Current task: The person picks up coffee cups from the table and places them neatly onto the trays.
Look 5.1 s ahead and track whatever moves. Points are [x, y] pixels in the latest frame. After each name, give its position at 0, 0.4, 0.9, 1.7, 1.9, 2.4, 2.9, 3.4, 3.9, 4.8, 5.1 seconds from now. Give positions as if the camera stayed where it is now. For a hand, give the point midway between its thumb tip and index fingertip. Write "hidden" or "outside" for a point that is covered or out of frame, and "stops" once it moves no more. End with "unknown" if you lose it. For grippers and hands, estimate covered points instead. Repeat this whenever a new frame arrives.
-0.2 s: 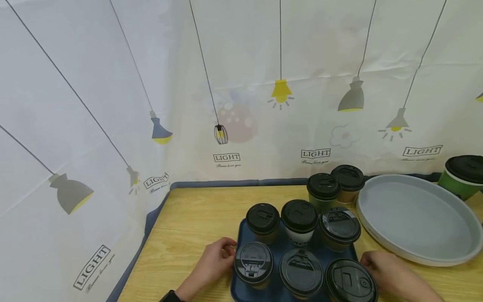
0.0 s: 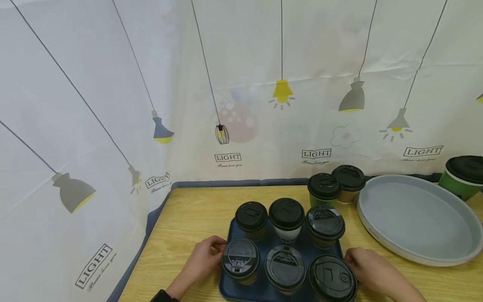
blue rectangular tray: [284, 262] [249, 248] [221, 228] [214, 224] stops
round gray tray: [420, 218] [420, 218] [420, 218] [420, 218] [420, 218] [420, 218] [415, 226] [391, 243] [363, 252] [346, 258] [346, 257]
left hand: [228, 243] [199, 236] [177, 226] [159, 214] [164, 208] [254, 219] [299, 232] [308, 240] [307, 228] [290, 225] [291, 226]

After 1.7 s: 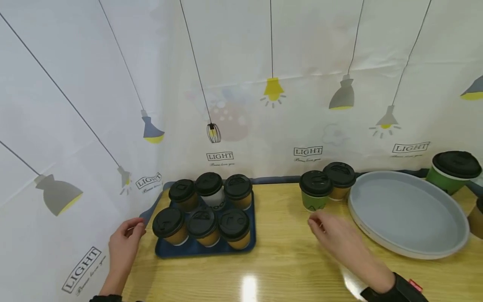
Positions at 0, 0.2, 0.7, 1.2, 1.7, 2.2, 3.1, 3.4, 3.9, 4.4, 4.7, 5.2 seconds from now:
round gray tray: [408, 213] [408, 213] [408, 213] [403, 221] [381, 238] [354, 248] [337, 254] stops
brown coffee cup with black lid: [339, 180] [339, 180] [339, 180] [339, 180] [339, 180] [339, 180] [339, 180] [339, 180] [339, 180] [336, 176] [337, 178] [357, 181]
left hand: [150, 215] [155, 208] [246, 218] [292, 230] [300, 237] [300, 226] [283, 222] stops
right hand: [307, 219] [343, 214] [365, 227] [360, 238] [335, 256] [309, 269] [313, 252] [344, 201] [342, 177] [334, 173] [336, 174] [355, 177]

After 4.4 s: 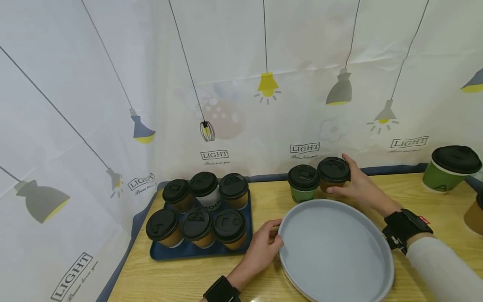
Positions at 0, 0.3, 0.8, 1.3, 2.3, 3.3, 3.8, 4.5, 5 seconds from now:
brown coffee cup with black lid: [334, 174] [335, 176] [355, 179] [356, 206] [355, 219] [364, 227] stops
left hand: [281, 224] [281, 223] [281, 224] [281, 224] [281, 224] [283, 207] [296, 180] [299, 178] [302, 179]
right hand: [332, 170] [333, 171] [353, 174] [351, 197] [352, 205] [373, 225] stops

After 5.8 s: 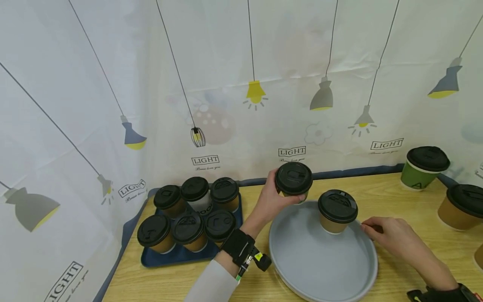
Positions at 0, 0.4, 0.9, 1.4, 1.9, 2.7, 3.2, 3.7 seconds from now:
green coffee cup with black lid: [294, 183] [297, 197] [299, 208] [300, 208] [288, 238] stops
left hand: [293, 179] [297, 192] [296, 202] [298, 202] [279, 205] [272, 225] [266, 214] [276, 206]
right hand: [357, 223] [357, 222] [357, 222] [357, 222] [357, 218] [368, 222] stops

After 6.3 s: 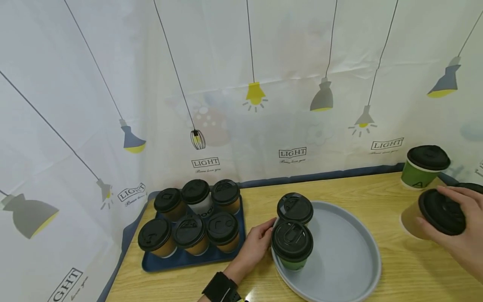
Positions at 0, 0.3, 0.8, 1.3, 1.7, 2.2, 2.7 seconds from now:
brown coffee cup with black lid: [433, 215] [378, 206] [334, 208] [328, 211] [329, 210] [309, 212] [309, 212]
left hand: [274, 218] [274, 218] [274, 217] [274, 218] [274, 218] [273, 218] [270, 232]
right hand: [424, 197] [364, 197] [323, 201] [317, 205] [315, 203] [340, 200] [395, 201]

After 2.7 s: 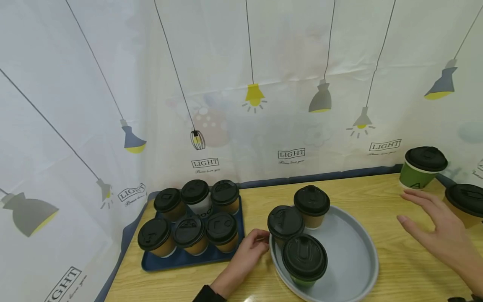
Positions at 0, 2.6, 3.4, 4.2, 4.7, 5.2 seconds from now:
brown coffee cup with black lid: [465, 204] [432, 198] [379, 200] [340, 212] [336, 217] [328, 211]
left hand: [269, 232] [272, 221] [271, 221] unknown
right hand: [392, 201] [426, 181] [372, 190] [333, 205] [328, 208] [341, 209]

